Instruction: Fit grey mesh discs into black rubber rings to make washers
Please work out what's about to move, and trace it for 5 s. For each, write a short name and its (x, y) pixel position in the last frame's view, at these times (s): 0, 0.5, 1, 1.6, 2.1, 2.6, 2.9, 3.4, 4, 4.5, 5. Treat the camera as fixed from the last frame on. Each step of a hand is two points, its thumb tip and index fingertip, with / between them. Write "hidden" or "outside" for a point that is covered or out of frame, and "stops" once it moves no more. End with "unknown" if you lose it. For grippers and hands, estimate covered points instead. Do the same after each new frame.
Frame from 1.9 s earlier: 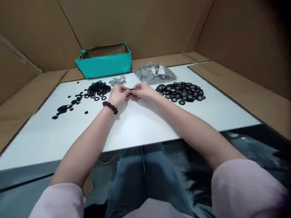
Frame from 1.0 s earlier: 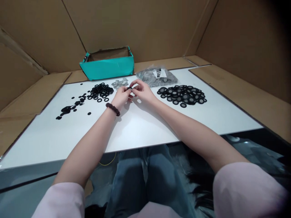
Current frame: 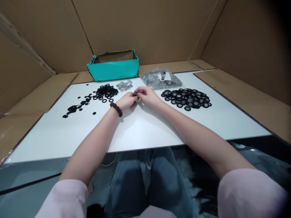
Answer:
black rubber ring: hidden hidden hidden hidden hidden hidden hidden (124, 85) (136, 92) stops
grey mesh disc: hidden hidden hidden hidden hidden hidden hidden (134, 84) (137, 92) stops
left hand: (139, 98)/(139, 99) (100, 89)/(100, 90) (100, 97)/(93, 90) (101, 96)/(98, 91) (102, 97)/(100, 91) (100, 93)/(100, 86) (107, 88)/(111, 82) (122, 86)/(123, 83) (132, 92)/(138, 89) (134, 94)/(140, 92) (135, 93)/(135, 95)
right hand: (138, 95)/(134, 96) (159, 85)/(158, 85) (159, 83)/(156, 82) (146, 89)/(144, 90) (131, 84)/(129, 83) (130, 84)/(129, 84) (130, 83)/(129, 84) (135, 87)/(133, 87) (135, 95)/(136, 91) (136, 96)/(140, 96) (137, 96)/(138, 96)

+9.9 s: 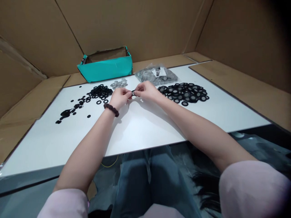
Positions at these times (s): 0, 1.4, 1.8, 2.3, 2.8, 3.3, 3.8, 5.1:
black rubber ring: (133, 93) (132, 93) (132, 94) (132, 92) (129, 89) (129, 89) stops
left hand: (132, 94)/(132, 96) (131, 92)/(131, 93) (130, 91)/(132, 90) (129, 91)/(131, 91) (131, 88)/(130, 89) (132, 90)/(131, 91) (130, 88)/(128, 90) (130, 91)/(130, 91)
right hand: (133, 94)/(133, 95) (129, 94)/(132, 95) (127, 94)/(132, 94) (129, 93)/(133, 93) (129, 89)/(130, 87) (130, 89)/(128, 88) (128, 90)/(130, 88) (130, 91)/(127, 88)

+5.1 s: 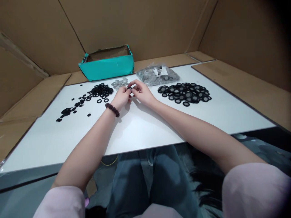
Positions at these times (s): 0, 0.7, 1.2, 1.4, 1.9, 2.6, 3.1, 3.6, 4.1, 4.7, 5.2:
right hand: (131, 91)/(128, 88) (131, 89)/(128, 88) (131, 90)/(134, 90) (131, 92)/(133, 92) (131, 89)/(134, 89) (133, 88)/(131, 83) (132, 89)/(129, 85) (130, 88)/(129, 85) (131, 87)/(129, 86) (132, 90)/(134, 90) (131, 95)/(134, 95)

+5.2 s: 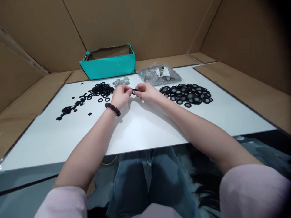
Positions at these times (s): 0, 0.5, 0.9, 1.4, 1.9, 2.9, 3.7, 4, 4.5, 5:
right hand: (132, 95)/(135, 95) (131, 91)/(137, 92) (132, 89)/(135, 90) (131, 88)/(130, 87) (132, 88)/(130, 85) (133, 90)/(132, 88) (130, 89)/(134, 90) (129, 88)/(133, 91) (131, 88)/(132, 88) (132, 88)/(130, 88)

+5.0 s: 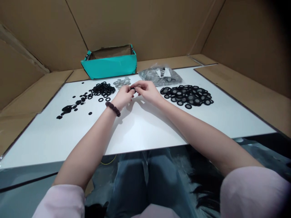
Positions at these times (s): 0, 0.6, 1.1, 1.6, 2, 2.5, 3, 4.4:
black rubber ring: (133, 90) (135, 93) (136, 96) (135, 92) (135, 89) (136, 90) (134, 85) hidden
grey mesh disc: (133, 90) (135, 93) (136, 96) (135, 92) (135, 89) (136, 90) (134, 85) hidden
left hand: (136, 92)/(135, 90) (137, 95)/(138, 96) (137, 97)/(136, 100) (136, 93)/(134, 95) (135, 91)/(134, 92) (137, 92)/(137, 92) (136, 87)/(135, 86) (100, 87)/(102, 84)
right hand: (133, 88)/(130, 88) (133, 93)/(132, 93) (136, 94)/(134, 95) (135, 93)/(134, 91) (136, 88)/(133, 88) (135, 90)/(133, 90) (137, 85)/(133, 82) (171, 85)/(169, 82)

